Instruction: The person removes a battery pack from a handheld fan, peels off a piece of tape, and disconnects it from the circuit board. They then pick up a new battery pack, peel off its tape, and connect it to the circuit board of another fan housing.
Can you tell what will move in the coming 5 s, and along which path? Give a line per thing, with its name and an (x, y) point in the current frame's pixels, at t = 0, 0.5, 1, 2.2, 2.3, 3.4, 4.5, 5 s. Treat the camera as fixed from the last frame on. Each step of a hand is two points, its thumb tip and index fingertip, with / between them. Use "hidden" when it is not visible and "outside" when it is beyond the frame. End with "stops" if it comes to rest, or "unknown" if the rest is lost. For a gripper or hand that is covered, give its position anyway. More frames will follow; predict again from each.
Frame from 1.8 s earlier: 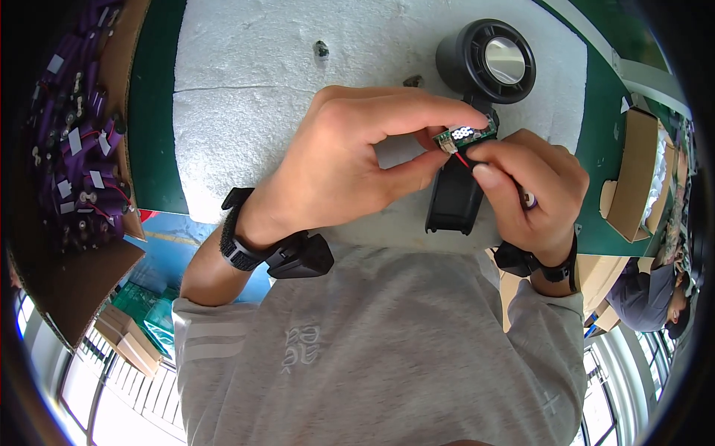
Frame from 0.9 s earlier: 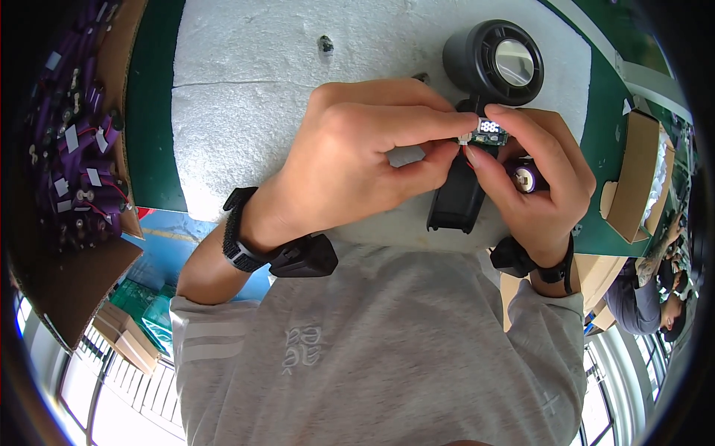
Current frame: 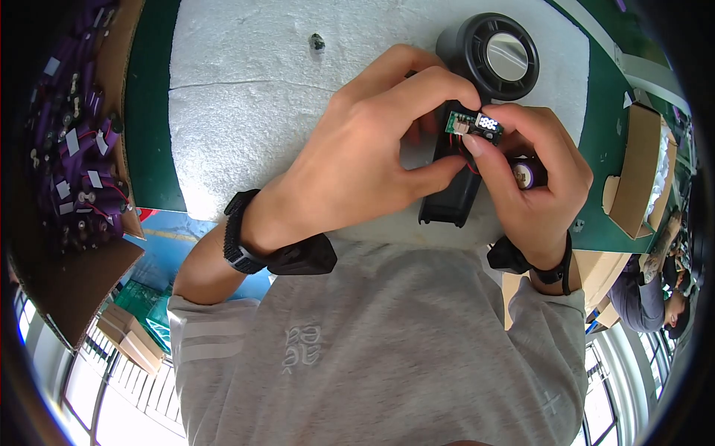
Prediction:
black handheld fan housing: (471, 103) (476, 105) (473, 106) (474, 103) (475, 104) (465, 78) stops
purple battery pack: (527, 173) (528, 177) (526, 178) (498, 205) (499, 207) (512, 204) (468, 211) (465, 178)
small green circuit board: (474, 125) (473, 139) (469, 143) (474, 139) (473, 139) (467, 105) (472, 110) (480, 113)
left hand: (437, 146)/(473, 101) (435, 158)/(477, 113) (436, 152)/(472, 115) (432, 138)/(481, 127) (434, 141)/(483, 129) (434, 112)/(475, 88) (452, 116)/(477, 89) (446, 112)/(477, 95)
right hand: (474, 141)/(488, 111) (480, 149)/(493, 129) (479, 150)/(487, 129) (478, 207)/(498, 164) (482, 213)/(499, 169) (507, 196)/(503, 130) (467, 241)/(471, 167) (468, 208)/(480, 149)

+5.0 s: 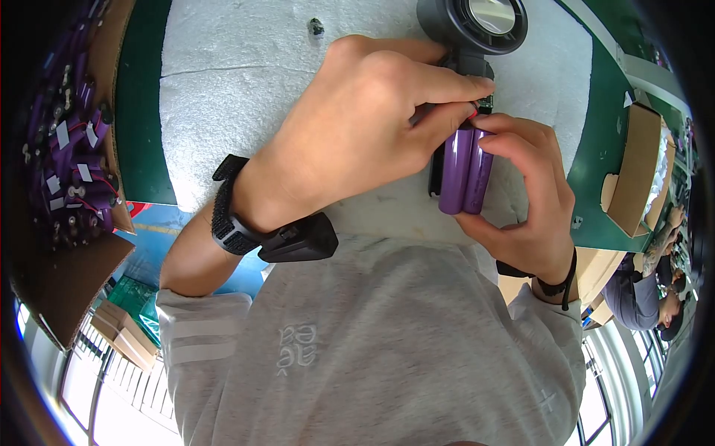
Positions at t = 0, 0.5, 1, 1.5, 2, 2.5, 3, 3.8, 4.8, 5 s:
black handheld fan housing: (471, 67) (471, 75) (474, 78) (478, 79) (479, 82) (477, 89) (470, 85) (453, 77) hidden hidden
purple battery pack: (466, 171) (462, 170) (466, 172) (469, 171) (470, 172) (467, 172) (458, 163) (445, 159) hidden hidden
left hand: (448, 103)/(481, 86) (444, 113)/(482, 88) (435, 117)/(479, 90) (445, 112)/(476, 89) (443, 114)/(478, 92) (439, 153)/(481, 97) (440, 142)/(478, 90) (435, 157)/(476, 98) (254, 18)/outside unknown
right hand: (467, 201)/(483, 141) (462, 200)/(468, 130) (471, 200)/(475, 146) (477, 198)/(474, 149) (472, 196)/(479, 165) (460, 196)/(489, 171) (454, 186)/(470, 121) (438, 198)/(448, 129) (493, 62)/(488, 44) (469, 65)/(467, 60)

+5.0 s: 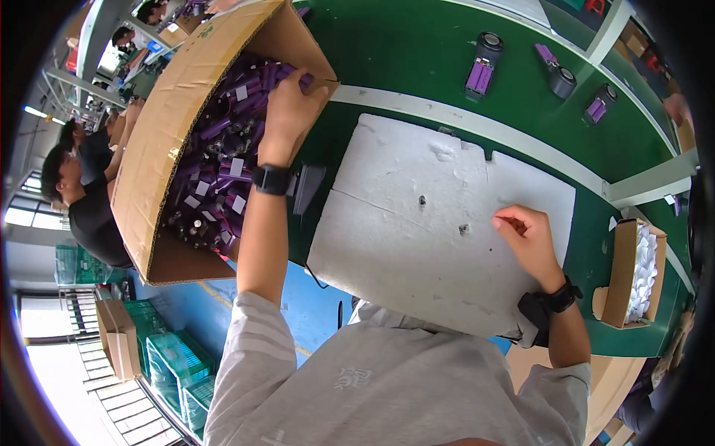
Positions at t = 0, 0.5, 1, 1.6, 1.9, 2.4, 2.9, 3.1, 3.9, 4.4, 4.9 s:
purple battery pack with white tape: hidden hidden (356, 95) (382, 84) (457, 132) (503, 217) (500, 227) (497, 225) (510, 207) stops
left hand: (328, 92)/(310, 71) (301, 82)/(282, 65) (335, 99)/(325, 75) (389, 100)/(372, 83) (446, 152)/(454, 123) (500, 223)/(507, 192) (510, 225)/(518, 200) (510, 218)/(520, 199) (453, 253)/(474, 216) (400, 338)/(408, 328) (415, 363)/(441, 355)
right hand: (493, 227)/(493, 224) (493, 226)/(493, 226) (492, 226)/(492, 226) (491, 228)/(492, 227) (511, 212)/(514, 195) (500, 230)/(498, 211) (498, 239)/(502, 231) (496, 236)/(500, 232) (565, 284)/(568, 261) (462, 353)/(460, 338) (469, 383)/(473, 368)

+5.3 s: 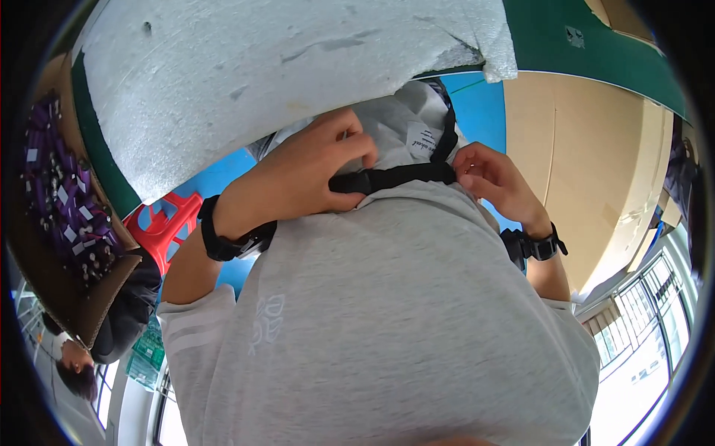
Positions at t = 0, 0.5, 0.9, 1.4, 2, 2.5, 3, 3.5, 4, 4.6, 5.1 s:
left hand: (349, 194)/(372, 159) (329, 205)/(334, 176) (329, 198)/(336, 171) (328, 197)/(327, 181) (230, 199)/(238, 186) (303, 264)/(311, 261) (299, 257)/(309, 255) (293, 221)/(292, 215) (286, 224)/(287, 218) (302, 205)/(304, 200) (290, 158)/(295, 154)
right hand: (457, 187)/(454, 168) (414, 183)/(408, 163) (383, 169)/(365, 152) (367, 193)/(366, 175) (474, 91)/(462, 93) (521, 210)/(522, 214) (513, 207)/(512, 209) (500, 208)/(497, 209) (492, 213)/(492, 214) (510, 242)/(513, 244) (550, 258)/(547, 259)

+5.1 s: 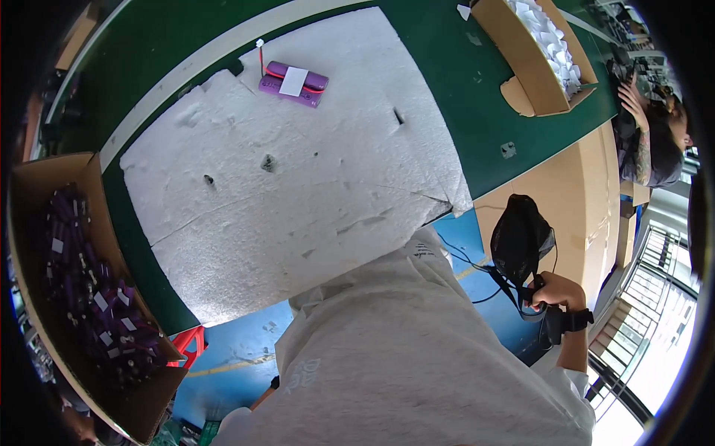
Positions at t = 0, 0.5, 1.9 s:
left hand: (298, 273)/(301, 269) (276, 300)/(279, 297) (87, 78)/(92, 54)
right hand: (533, 302)/(530, 303) (534, 271)/(534, 271) (277, 190)/(176, 128)

